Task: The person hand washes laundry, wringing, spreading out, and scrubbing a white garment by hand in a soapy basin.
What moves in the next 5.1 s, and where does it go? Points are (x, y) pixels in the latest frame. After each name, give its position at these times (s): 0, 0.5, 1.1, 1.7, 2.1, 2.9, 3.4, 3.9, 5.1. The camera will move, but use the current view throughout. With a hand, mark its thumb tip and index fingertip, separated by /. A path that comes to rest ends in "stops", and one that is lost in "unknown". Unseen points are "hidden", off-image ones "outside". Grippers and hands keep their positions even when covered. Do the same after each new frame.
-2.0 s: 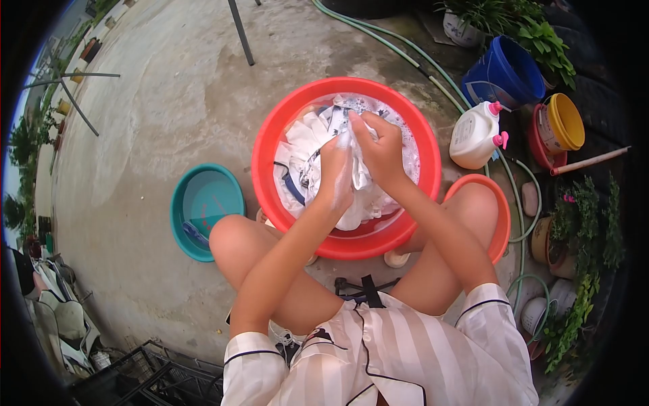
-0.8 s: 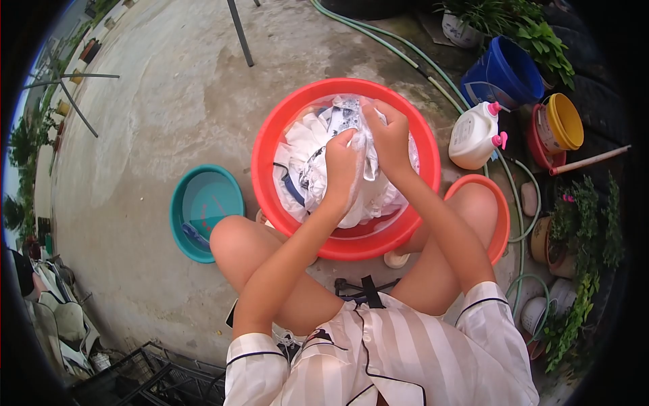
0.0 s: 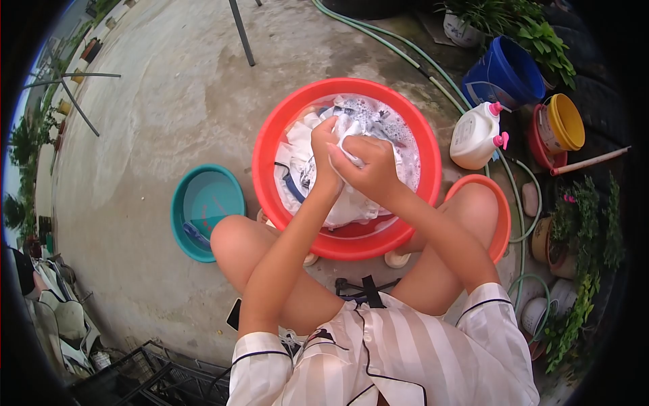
left hand: (346, 123)/(348, 134) (347, 124)/(357, 130) (333, 121)/(342, 127) (332, 123)/(340, 129) (345, 128)/(358, 129) (328, 113)/(337, 120) (333, 121)/(347, 123) (341, 127)/(356, 129) (336, 125)/(353, 125)
right hand: (335, 148)/(353, 155) (341, 140)/(356, 152) (329, 158)/(349, 165) (324, 168)/(344, 175) (349, 121)/(363, 136) (324, 164)/(342, 168) (333, 150)/(351, 160) (347, 120)/(360, 135) (345, 126)/(359, 140)

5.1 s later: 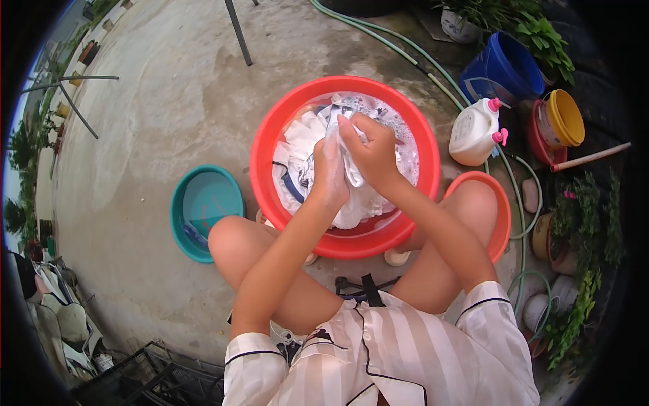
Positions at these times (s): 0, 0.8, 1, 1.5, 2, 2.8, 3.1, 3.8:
white garment with dark print: (355, 175) (342, 172) (361, 172) (351, 177) (343, 171) (364, 170) (340, 173) (347, 176)
left hand: (331, 124)/(349, 123) (325, 122)/(336, 125) (340, 125)/(355, 121) (335, 120)/(350, 126) (328, 127)/(347, 127) (350, 134)/(365, 127) (328, 122)/(339, 128) (331, 120)/(347, 121)
right hand: (339, 124)/(354, 139) (320, 166)/(337, 170) (348, 109)/(358, 125) (338, 127)/(348, 140) (324, 161)/(341, 166) (353, 103)/(363, 121) (320, 166)/(337, 172) (330, 139)/(345, 148)

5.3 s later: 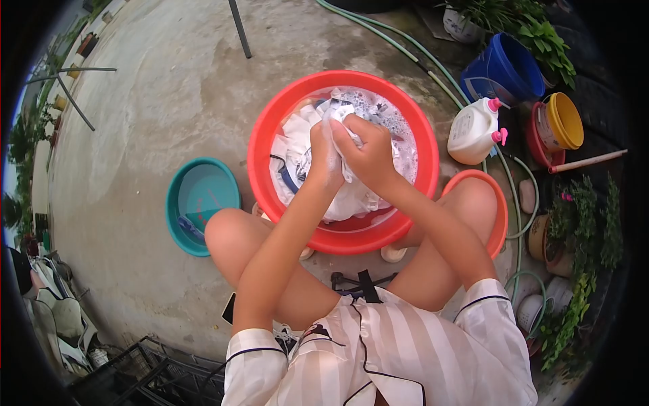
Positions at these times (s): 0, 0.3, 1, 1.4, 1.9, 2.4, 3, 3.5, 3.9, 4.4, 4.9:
white garment with dark print: (348, 173) (362, 168) (364, 165) (350, 172) (341, 157) (341, 160) (339, 159) (342, 154) (362, 165) stops
left hand: (334, 114)/(348, 116) (343, 121)/(358, 117) (347, 127)/(361, 122) (331, 121)/(347, 119) (325, 113)/(339, 112) (322, 109)/(333, 114) (316, 117)/(329, 114) (318, 109)/(332, 105) (347, 123)/(361, 119) (341, 122)/(355, 116) (340, 120)/(354, 114)
right hand: (334, 127)/(349, 139) (347, 104)/(356, 119) (353, 97)/(361, 114) (333, 127)/(348, 138) (324, 143)/(339, 151) (321, 150)/(338, 155) (320, 148)/(337, 155) (323, 142)/(337, 150) (351, 102)/(360, 117) (351, 101)/(360, 115) (346, 104)/(355, 119)

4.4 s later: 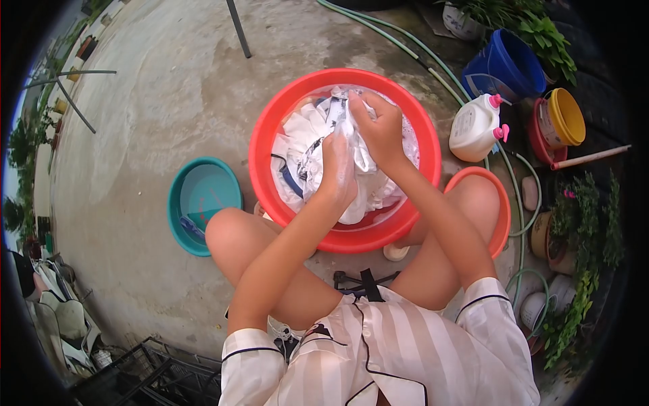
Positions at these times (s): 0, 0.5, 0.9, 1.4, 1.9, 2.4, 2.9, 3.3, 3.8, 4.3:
white garment with dark print: (363, 165) (359, 164) (340, 160) (334, 147) (345, 155) (351, 171) (354, 173) (367, 163) (361, 166) (347, 158)
left hand: (341, 120)/(355, 115) (340, 119)/(354, 112) (324, 110)/(336, 110) (319, 105)/(330, 101) (327, 111)/(339, 113) (333, 112)/(348, 110) (336, 115)/(350, 111) (345, 118)/(358, 112) (343, 119)/(357, 115) (337, 119)/(352, 116)
right hand: (350, 99)/(360, 113) (345, 102)/(355, 117) (321, 154)/(339, 159) (314, 166)/(334, 169) (328, 138)/(343, 145) (335, 123)/(350, 134) (337, 121)/(351, 133) (352, 91)/(359, 107) (345, 106)/(359, 121) (330, 142)/(347, 151)

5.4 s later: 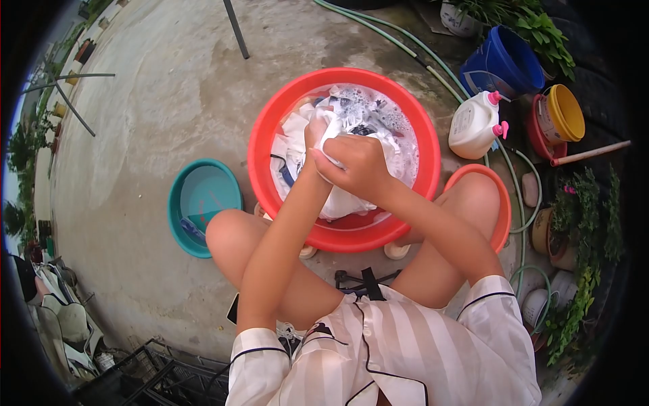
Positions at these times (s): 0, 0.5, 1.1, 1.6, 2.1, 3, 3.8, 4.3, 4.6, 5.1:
white garment with dark print: (337, 160) (333, 143) (337, 159) (336, 163) (335, 160) (362, 165) (338, 158) (359, 172) (368, 162) (369, 175)
left hand: (321, 108)/(334, 110) (315, 110)/(329, 106) (320, 105)/(333, 103) (322, 109)/(333, 115) (331, 110)/(339, 105) (341, 124)/(358, 123) (325, 109)/(343, 104) (343, 122)/(360, 121) (353, 126)/(368, 131) (376, 173)/(376, 168)
right hand: (318, 153)/(337, 158) (316, 156)/(335, 161) (318, 154)/(333, 158) (317, 162)/(335, 165) (318, 153)/(334, 158) (347, 99)/(355, 113) (318, 147)/(338, 153) (343, 110)/(354, 125) (359, 95)/(361, 106) (381, 115)/(369, 128)

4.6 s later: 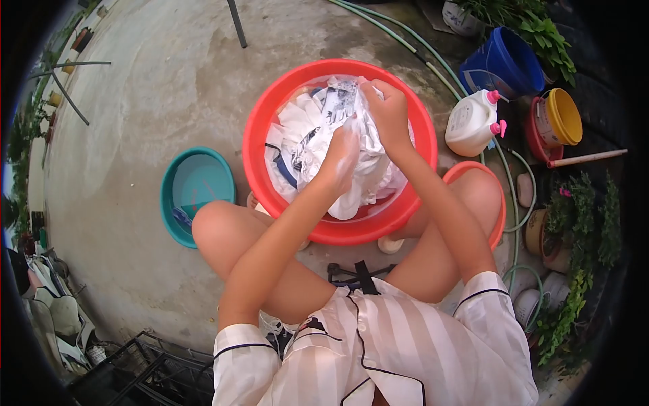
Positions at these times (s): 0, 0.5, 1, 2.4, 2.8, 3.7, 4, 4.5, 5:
white garment with dark print: (367, 152) (368, 165) (361, 168) (353, 153) (351, 154) (363, 152) (352, 150) stops
left hand: (354, 115)/(368, 121) (377, 163)/(375, 159) (329, 126)/(347, 144) (346, 138)/(354, 139) (344, 132)/(356, 136) (359, 131)/(379, 137) (344, 130)/(359, 139) (337, 127)/(350, 135) (345, 130)/(353, 142)
right hand: (361, 84)/(362, 96) (383, 105)/(370, 118) (369, 159)/(373, 140) (341, 182)/(365, 186) (342, 173)/(364, 177) (363, 123)/(378, 141) (342, 163)/(362, 170) (338, 173)/(358, 177) (339, 178)/(359, 182)

